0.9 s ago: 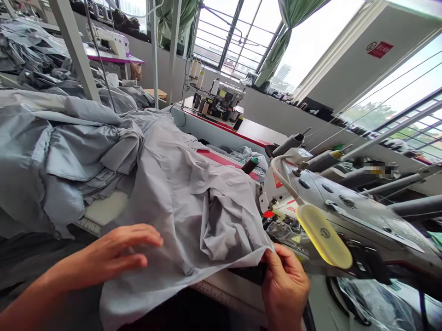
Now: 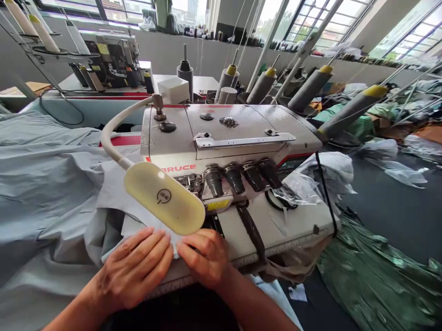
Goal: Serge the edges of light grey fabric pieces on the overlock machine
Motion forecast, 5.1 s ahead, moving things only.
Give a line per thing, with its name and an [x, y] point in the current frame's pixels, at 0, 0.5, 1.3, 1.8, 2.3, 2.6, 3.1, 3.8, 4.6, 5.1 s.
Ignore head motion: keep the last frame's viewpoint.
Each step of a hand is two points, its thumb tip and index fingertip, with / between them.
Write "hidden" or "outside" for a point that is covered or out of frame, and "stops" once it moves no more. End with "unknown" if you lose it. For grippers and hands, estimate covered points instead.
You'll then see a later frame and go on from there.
light grey fabric garment: [69, 211] [70, 219] [77, 219] [77, 216] [77, 217] [71, 209] [11, 208] [46, 204] hidden hidden
left hand: [156, 267]/[173, 253] [159, 260]/[167, 255] [165, 265]/[178, 254] [163, 242]/[173, 234] [164, 234]/[175, 225] [160, 223]/[168, 222] [121, 125]/[120, 131] [155, 228]/[157, 212] [120, 184]/[116, 165] unknown
right hand: [187, 255]/[173, 250] [190, 249]/[187, 239] [173, 250]/[171, 263] [177, 235]/[172, 250] [185, 239]/[176, 234] [183, 234]/[180, 218] [81, 285]/[88, 280] [132, 289]/[133, 274] unknown

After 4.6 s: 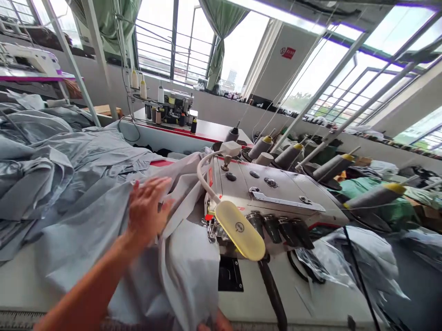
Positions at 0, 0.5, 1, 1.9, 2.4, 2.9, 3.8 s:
light grey fabric garment: hidden hidden hidden [131, 247] [146, 234] [151, 223] [152, 226]

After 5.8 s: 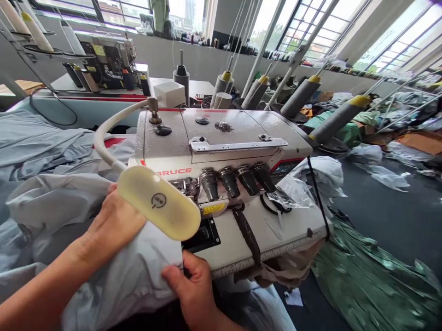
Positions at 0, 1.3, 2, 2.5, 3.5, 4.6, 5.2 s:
light grey fabric garment: [79, 221] [70, 244] [73, 233] [60, 232] [66, 229] [70, 214] [67, 213]
left hand: [145, 199]/[148, 204] [151, 277]/[158, 276] [153, 277]/[156, 254] [166, 263]/[179, 251] [158, 233]/[166, 233] [153, 240]/[166, 241] unknown
right hand: [165, 267]/[174, 282] [192, 263]/[166, 264] [157, 272]/[150, 259] [160, 258]/[157, 249] [178, 247]/[175, 241] [180, 241]/[170, 225] [182, 236]/[170, 221]

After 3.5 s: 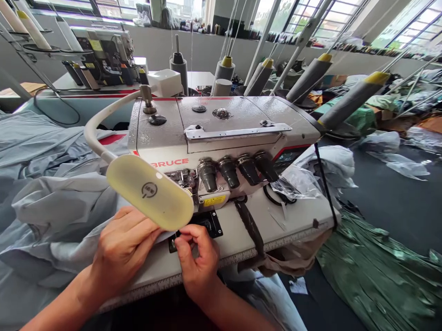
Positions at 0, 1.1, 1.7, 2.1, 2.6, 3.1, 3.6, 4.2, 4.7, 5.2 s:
light grey fabric garment: [69, 221] [72, 206] [70, 205] [64, 207] [66, 204] [67, 211] [67, 209] [65, 213] [65, 210] [66, 209]
right hand: [179, 239]/[176, 233] [180, 232]/[170, 217] [182, 228]/[171, 214] [182, 230]/[174, 215] [181, 229]/[175, 213] [178, 226]/[175, 210] [179, 227]/[175, 211] [176, 236]/[173, 221] [177, 233]/[175, 229] [178, 234]/[175, 227]

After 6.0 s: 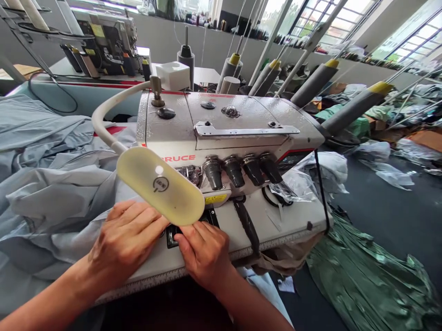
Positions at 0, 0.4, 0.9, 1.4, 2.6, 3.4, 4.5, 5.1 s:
light grey fabric garment: [66, 207] [66, 200] [46, 185] outside [13, 276] [25, 273] [49, 252] [36, 270]
left hand: [159, 224]/[170, 220] [156, 219]/[166, 221] [136, 122]/[140, 128] [13, 267]/[30, 249] outside/[113, 326] [117, 327]/[124, 328] unknown
right hand: [179, 235]/[175, 221] [177, 230]/[174, 213] [174, 256]/[169, 233] [60, 290]/[49, 286] [143, 312]/[161, 298] [131, 324]/[136, 325] [149, 299]/[154, 297] [141, 312]/[149, 311]

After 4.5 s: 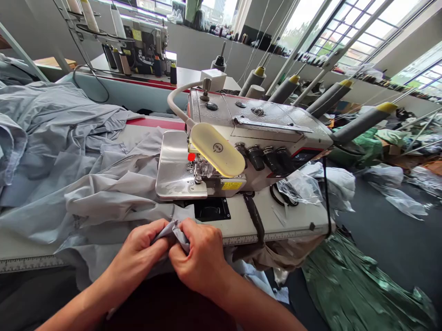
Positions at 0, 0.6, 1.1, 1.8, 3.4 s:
light grey fabric garment: [114, 198] [112, 204] [111, 204] [109, 203] [120, 170]
right hand: [179, 248]/[185, 246] [179, 249]/[184, 252] [182, 247]/[192, 251] [179, 245]/[187, 250] [167, 207]/[169, 193]

